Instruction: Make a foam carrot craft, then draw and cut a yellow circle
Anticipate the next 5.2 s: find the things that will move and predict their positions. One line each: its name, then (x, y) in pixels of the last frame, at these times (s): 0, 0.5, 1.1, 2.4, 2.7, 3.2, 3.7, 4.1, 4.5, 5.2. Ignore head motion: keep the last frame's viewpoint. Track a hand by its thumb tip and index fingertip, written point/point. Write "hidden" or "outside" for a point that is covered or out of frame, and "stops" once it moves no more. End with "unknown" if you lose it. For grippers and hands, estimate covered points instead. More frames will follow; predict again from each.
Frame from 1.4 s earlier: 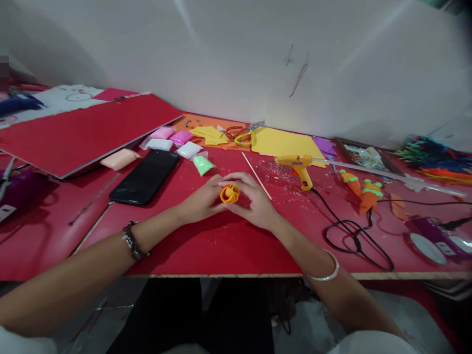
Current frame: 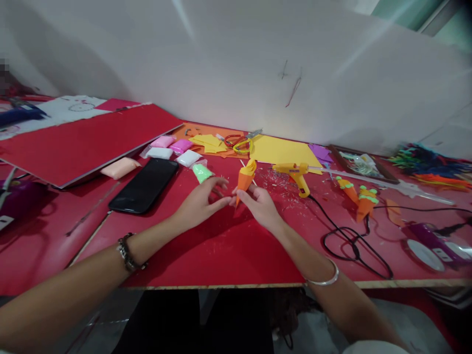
orange foam carrot cone with yellow top: (245, 179) (230, 189) (226, 190) (221, 211) (219, 218) (219, 219) (221, 215) (220, 214) (212, 193) (219, 181)
left hand: (231, 198)/(231, 187) (222, 188)/(224, 181) (230, 196)/(228, 184) (238, 227)/(243, 214) (239, 235)/(249, 212) (239, 237)/(249, 198) (240, 231)/(243, 190) (241, 232)/(244, 189) (227, 194)/(233, 193) (231, 196)/(231, 198)
right hand: (237, 191)/(233, 194) (229, 201)/(229, 204) (228, 207)/(234, 207) (224, 219)/(224, 211) (227, 217)/(225, 216) (227, 219)/(223, 216) (224, 226)/(219, 220) (223, 225)/(216, 219) (220, 225)/(216, 229) (225, 209)/(221, 220)

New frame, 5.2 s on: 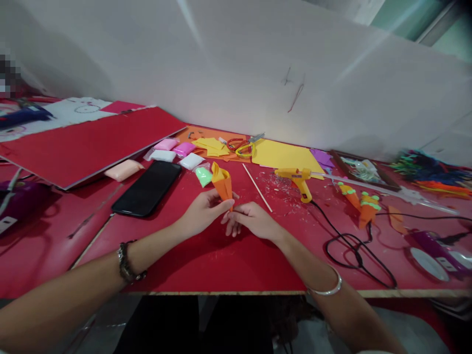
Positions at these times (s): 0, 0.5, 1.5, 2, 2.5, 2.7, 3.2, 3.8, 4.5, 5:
orange foam carrot cone with yellow top: (223, 186) (221, 188) (241, 174) (239, 189) (236, 184) stops
small bag of green clay: (204, 176) (204, 176) (206, 177) (207, 180) (222, 186) (224, 191) (225, 194) (226, 192) (225, 196) (223, 197)
left hand: (235, 201)/(234, 202) (232, 197)/(232, 194) (213, 185)/(212, 164) (208, 189)/(208, 181) (220, 189)/(224, 186) (223, 193)/(227, 191) (225, 196)/(228, 192) (224, 187)/(229, 206) (230, 195)/(225, 212) (228, 196)/(220, 211)
right hand: (228, 214)/(223, 224) (227, 216)/(224, 225) (246, 197)/(246, 210) (247, 205)/(258, 213) (244, 196)/(239, 191) (246, 196)/(242, 188) (240, 199)/(239, 197) (243, 198)/(235, 189) (235, 206)/(228, 196) (232, 206)/(227, 209)

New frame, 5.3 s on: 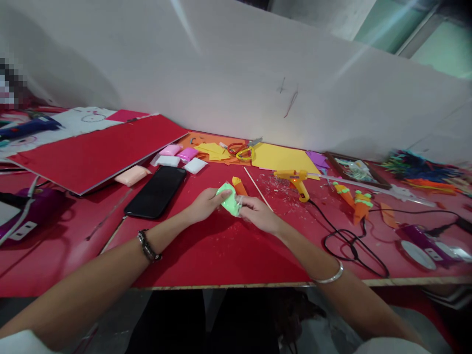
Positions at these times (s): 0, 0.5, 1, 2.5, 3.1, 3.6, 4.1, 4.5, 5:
small bag of green clay: (229, 200) (210, 172) (214, 182) (222, 184) (222, 184) (222, 184) (222, 184) (216, 196) (220, 201)
small lump of green clay: hidden (270, 183) (239, 186) (247, 193) (248, 198) (248, 203) (244, 208) (247, 204) (249, 204)
left hand: (231, 190)/(221, 205) (209, 169)/(206, 187) (216, 184)/(207, 163) (212, 173)/(217, 171) (221, 181)/(225, 176) (232, 199)/(234, 180) (231, 190)/(241, 185) (226, 203)/(227, 188) (234, 215)/(229, 194)
right hand: (238, 209)/(231, 211) (272, 190)/(264, 190) (237, 195)/(233, 187) (246, 195)/(239, 186) (246, 190)/(236, 194) (236, 200)/(231, 193) (231, 209)/(232, 205) (236, 200)/(235, 198) (236, 202)/(238, 192)

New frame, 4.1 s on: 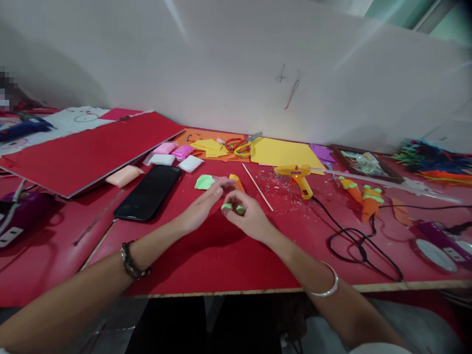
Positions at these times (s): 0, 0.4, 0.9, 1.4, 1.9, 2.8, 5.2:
small bag of green clay: (206, 182) (212, 196) (214, 201) (216, 206) (214, 206) (189, 197) (189, 197)
left hand: (225, 189)/(236, 184) (223, 203)/(224, 187) (230, 217)/(225, 194) (234, 223)/(234, 198) (233, 215)/(233, 199) (208, 170)/(229, 159) (170, 202)/(216, 182)
right hand: (226, 210)/(227, 206) (232, 201)/(230, 198) (231, 203)/(233, 191) (223, 212)/(222, 205) (224, 222)/(212, 212) (230, 215)/(215, 183) (150, 314)/(173, 209)

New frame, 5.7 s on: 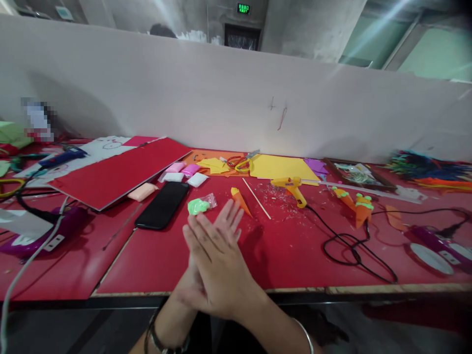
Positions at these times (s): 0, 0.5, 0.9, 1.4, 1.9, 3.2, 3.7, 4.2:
orange foam carrot cone with yellow top: (240, 201) (240, 201) (240, 201) (240, 201) (233, 202) (225, 208) stops
right hand: (181, 285)/(191, 223) (201, 259)/(213, 209) (228, 235)/(221, 224) (252, 185)/(248, 190) (242, 193)/(242, 196) (236, 199)/(234, 194) (235, 201)/(232, 194) (233, 204)/(229, 199)

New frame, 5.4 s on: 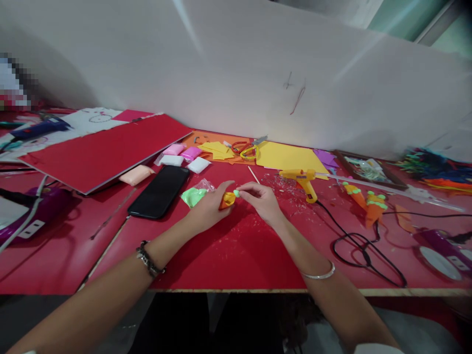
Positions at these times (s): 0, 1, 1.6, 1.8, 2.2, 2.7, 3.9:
orange foam carrot cone with yellow top: (227, 201) (234, 200) (248, 195) (244, 201) (243, 202) (244, 188) (244, 188)
small bag of green clay: (195, 196) (195, 196) (206, 191) (206, 190) (218, 192) (225, 196) (225, 195)
small lump of green clay: (236, 193) (243, 181) (257, 180) (251, 180) (243, 183) stops
left hand: (231, 206)/(234, 184) (234, 216)/(242, 180) (219, 191)/(206, 161) (213, 195)/(203, 168) (224, 198)/(221, 164) (231, 203)/(230, 170) (227, 198)/(232, 182)
right hand: (240, 192)/(237, 190) (236, 198)/(234, 186) (250, 185)/(250, 179) (245, 191)/(250, 176) (244, 192)/(251, 175) (234, 199)/(228, 195) (253, 182)/(250, 182)

